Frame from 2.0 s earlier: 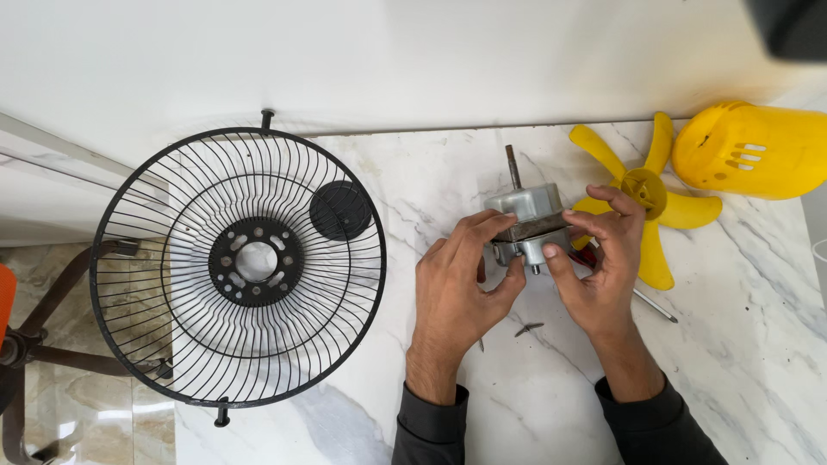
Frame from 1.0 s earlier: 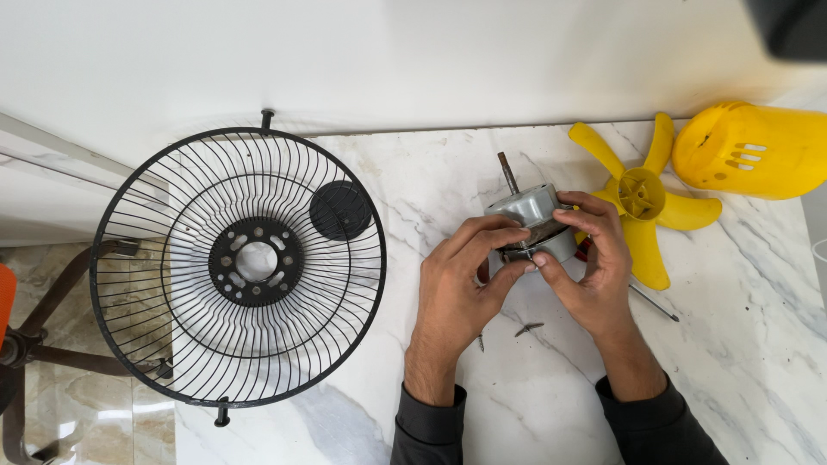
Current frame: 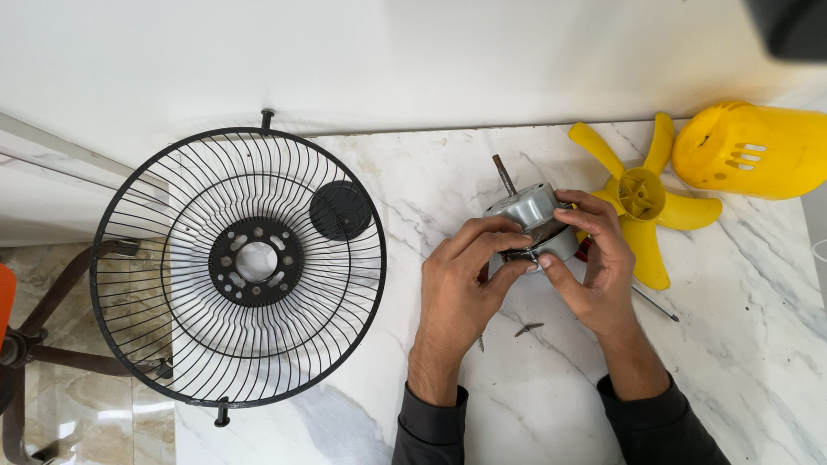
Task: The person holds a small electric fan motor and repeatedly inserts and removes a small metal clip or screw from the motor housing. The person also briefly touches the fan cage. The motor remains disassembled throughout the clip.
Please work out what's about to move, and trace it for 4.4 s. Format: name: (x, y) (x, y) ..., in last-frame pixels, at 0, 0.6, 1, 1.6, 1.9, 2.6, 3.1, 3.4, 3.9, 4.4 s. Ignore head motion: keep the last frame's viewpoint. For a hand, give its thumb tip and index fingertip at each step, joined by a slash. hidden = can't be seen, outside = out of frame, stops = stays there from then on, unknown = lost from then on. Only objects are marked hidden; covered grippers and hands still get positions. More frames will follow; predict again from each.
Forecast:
gray metal fan motor: (532, 229) (534, 229) (534, 229) (533, 228) (531, 229) (531, 229) (533, 229) (534, 229) (533, 233) (540, 250)
left hand: (534, 263)/(525, 239) (530, 263)/(525, 239) (535, 266)/(528, 242) (533, 269)/(529, 243) (533, 274)/(527, 243) (531, 265)/(527, 238) (532, 266)/(526, 239) (533, 265)/(528, 240) (526, 266)/(525, 234) (525, 278)/(531, 235)
right hand: (539, 258)/(555, 216) (539, 256)/(555, 216) (539, 252)/(555, 216) (537, 259)/(553, 215) (533, 260)/(554, 214) (531, 260)/(557, 215) (537, 257)/(556, 214) (551, 245)/(557, 212) (550, 249)/(564, 218) (541, 261)/(547, 228)

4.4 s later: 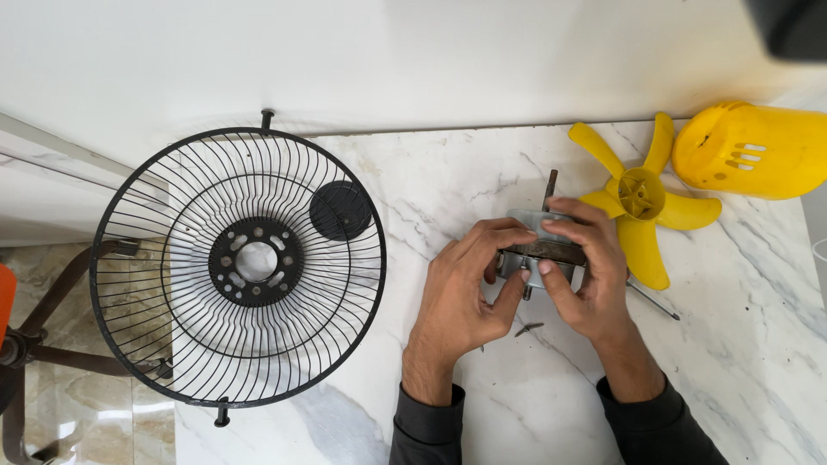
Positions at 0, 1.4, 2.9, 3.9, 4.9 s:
left hand: (525, 279)/(531, 236) (522, 269)/(510, 265) (524, 267)/(516, 260) (516, 271)/(516, 256) (526, 263)/(512, 265)

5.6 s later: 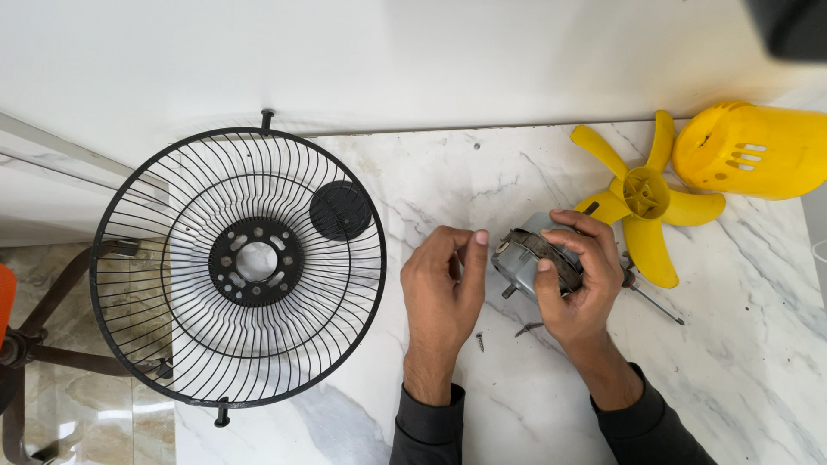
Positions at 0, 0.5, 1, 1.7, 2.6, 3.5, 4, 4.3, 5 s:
gray metal fan motor: (538, 258) (541, 260) (548, 266) (554, 274) (594, 275) (607, 269) (566, 264) (560, 262) (558, 260)
small metal nut: (477, 146) (477, 146) (477, 146) (477, 146) (477, 146) (530, 238) (540, 250) (534, 244) (536, 240)
left hand: (483, 236)/(477, 252) (491, 216)/(482, 186) (495, 253)/(518, 227) (484, 257)/(492, 248) (488, 256)/(500, 231) (525, 247)/(526, 236) (536, 261)/(546, 239) (529, 254)/(538, 232) (529, 248)/(539, 234)
right hand: (541, 258)/(547, 235) (543, 260)/(548, 237) (555, 263)/(555, 239) (564, 276)/(562, 250) (596, 286)/(618, 240) (638, 281)/(638, 229) (544, 272)/(580, 233) (531, 271)/(565, 230) (526, 268)/(560, 227)

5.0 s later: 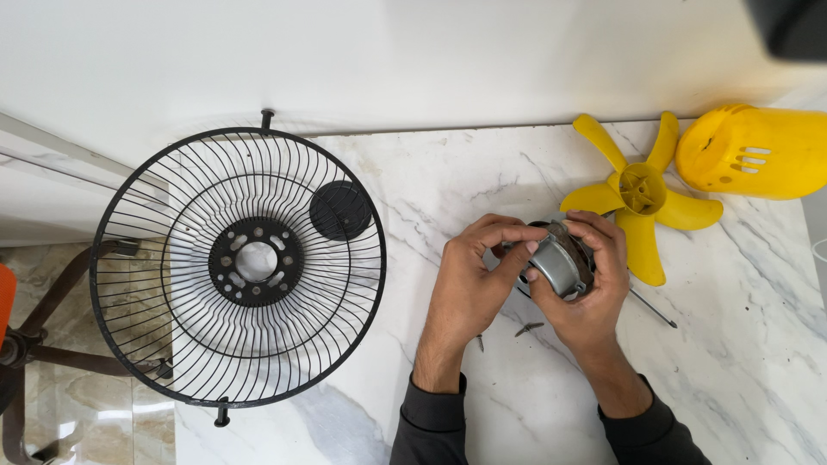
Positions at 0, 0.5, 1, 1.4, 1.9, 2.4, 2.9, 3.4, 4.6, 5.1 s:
gray metal fan motor: (561, 260) (557, 259) (552, 260) (543, 262) (541, 265) stops
small metal nut: (539, 240) (536, 233) (540, 234) (524, 228) (526, 230) (520, 234) (522, 240) hidden (529, 247) (528, 248)
left hand: (532, 248)/(542, 234) (531, 237)/(534, 225) (537, 241)/(532, 226) (522, 236)/(514, 223) (523, 239)/(516, 230) (525, 240)/(511, 239) (519, 250)/(515, 249) (523, 248)/(514, 253) (529, 255)/(523, 245) (523, 256)/(522, 244)
right hand: (529, 268)/(562, 227) (529, 264)/(563, 226) (521, 264)/(564, 226) (558, 241)/(552, 222) (560, 229)/(550, 224) (559, 227)/(549, 226) (556, 227)/(551, 226) (558, 232)/(552, 228) stops

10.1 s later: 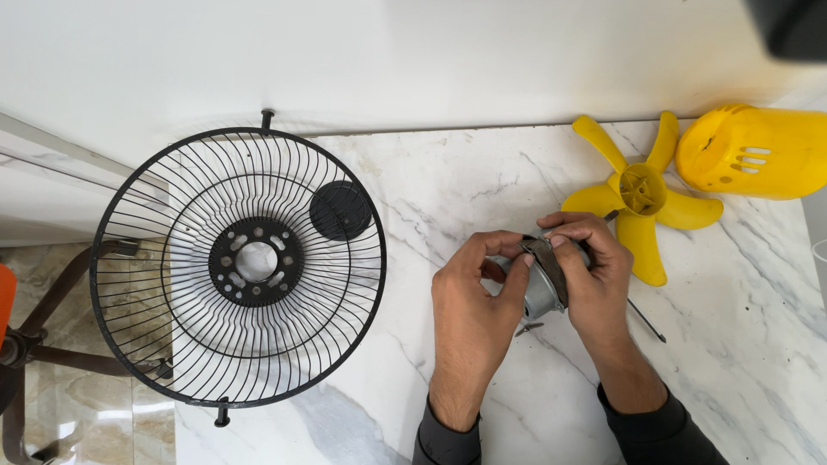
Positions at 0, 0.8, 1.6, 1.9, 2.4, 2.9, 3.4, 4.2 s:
black wire fan cage: (240, 266) (240, 266) (240, 266) (240, 266) (243, 265) (314, 244) (262, 249) (204, 259)
left hand: (529, 262)/(518, 240) (497, 243)/(498, 236) (465, 254)/(429, 229) (463, 261)/(456, 237) (379, 239)/(333, 206) (435, 271)/(422, 219) (381, 273)/(384, 227) (354, 263)/(355, 224)

